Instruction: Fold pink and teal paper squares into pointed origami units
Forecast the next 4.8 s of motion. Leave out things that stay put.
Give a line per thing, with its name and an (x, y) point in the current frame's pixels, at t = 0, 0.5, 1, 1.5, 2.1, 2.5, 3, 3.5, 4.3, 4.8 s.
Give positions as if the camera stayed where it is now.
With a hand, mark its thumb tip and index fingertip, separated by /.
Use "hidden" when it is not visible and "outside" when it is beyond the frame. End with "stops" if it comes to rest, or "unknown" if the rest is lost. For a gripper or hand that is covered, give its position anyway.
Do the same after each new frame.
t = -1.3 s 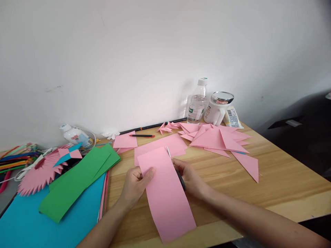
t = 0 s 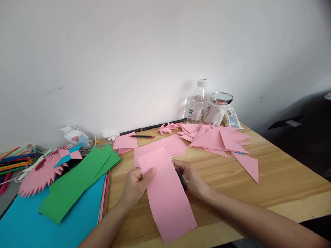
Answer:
pink paper strip: (167, 194) (163, 189) (147, 175) (134, 172) (133, 169) (141, 165) (143, 167) (170, 170) (169, 176) (167, 175)
black-handled scissors: (178, 174) (181, 161) (235, 169) (194, 174) (194, 173) (192, 167) (217, 167) stops
left hand: (170, 169)/(164, 185) (166, 166)/(163, 179) (150, 154)/(152, 161) (137, 148)/(144, 155) (136, 149)/(144, 153) (139, 150)/(145, 150) (139, 150)/(146, 150) (167, 174)/(168, 178) (162, 172)/(165, 175) (164, 171)/(162, 157)
right hand: (179, 178)/(187, 177) (185, 157)/(190, 164) (232, 182)/(223, 170) (218, 170)/(209, 174) outside (208, 171)/(200, 168) (183, 180)/(178, 163) (213, 153)/(207, 156) (179, 195)/(171, 178) (172, 170)/(174, 167)

